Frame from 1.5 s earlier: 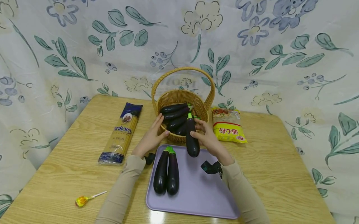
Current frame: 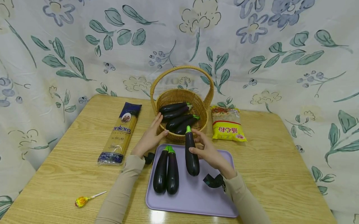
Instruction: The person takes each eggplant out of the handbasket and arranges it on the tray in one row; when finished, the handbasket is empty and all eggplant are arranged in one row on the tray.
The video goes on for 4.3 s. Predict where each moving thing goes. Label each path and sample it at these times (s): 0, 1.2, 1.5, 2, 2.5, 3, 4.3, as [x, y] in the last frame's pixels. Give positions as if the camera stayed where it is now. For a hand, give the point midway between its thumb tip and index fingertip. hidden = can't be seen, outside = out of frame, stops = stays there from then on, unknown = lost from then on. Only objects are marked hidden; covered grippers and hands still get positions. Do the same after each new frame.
dark purple eggplant: [191, 154] [188, 169] [188, 169] [188, 171] [183, 172] stops
right hand: [187, 139] [182, 155] [181, 155] [181, 157] [181, 157] [183, 152] [187, 115]

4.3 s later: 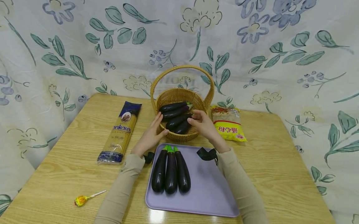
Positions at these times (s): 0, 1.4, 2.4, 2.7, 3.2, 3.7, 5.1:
right hand: [187, 115] [182, 114] [180, 117] [180, 117] [182, 115] [184, 111] [188, 112]

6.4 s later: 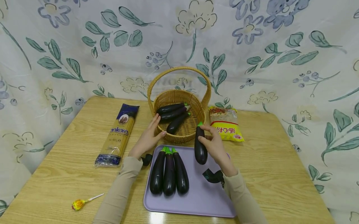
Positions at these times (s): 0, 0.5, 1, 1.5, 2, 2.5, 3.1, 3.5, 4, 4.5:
dark purple eggplant: [200, 145] [201, 151] [201, 157] [197, 165] [193, 171] [192, 174] [192, 176] stops
right hand: [196, 132] [196, 138] [195, 144] [190, 152] [185, 158] [185, 160] [184, 161] [186, 159] [191, 150] [195, 132]

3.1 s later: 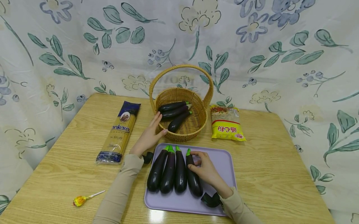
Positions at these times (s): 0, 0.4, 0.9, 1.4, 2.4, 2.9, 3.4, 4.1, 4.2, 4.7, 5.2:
right hand: [185, 160] [187, 158] [192, 149] [196, 131] [189, 115] [186, 113] stops

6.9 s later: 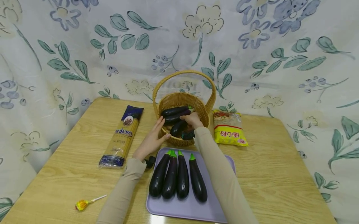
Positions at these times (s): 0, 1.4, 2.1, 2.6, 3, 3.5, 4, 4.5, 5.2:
dark purple eggplant: [179, 126] [180, 121] [186, 115] [192, 120] [194, 123] [199, 133] [206, 142] [210, 151] [211, 167]
right hand: [183, 115] [182, 107] [190, 101] [197, 103] [197, 106] [202, 115] [207, 124] [210, 133] [209, 148]

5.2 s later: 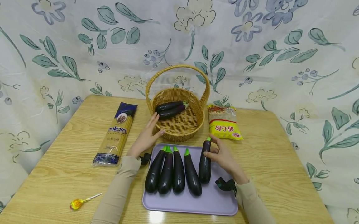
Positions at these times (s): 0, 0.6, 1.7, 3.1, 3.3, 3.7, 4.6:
dark purple eggplant: [205, 162] [203, 168] [201, 172] stops
right hand: [203, 143] [199, 149] [194, 155] [201, 134] [200, 128] [197, 117] [192, 107]

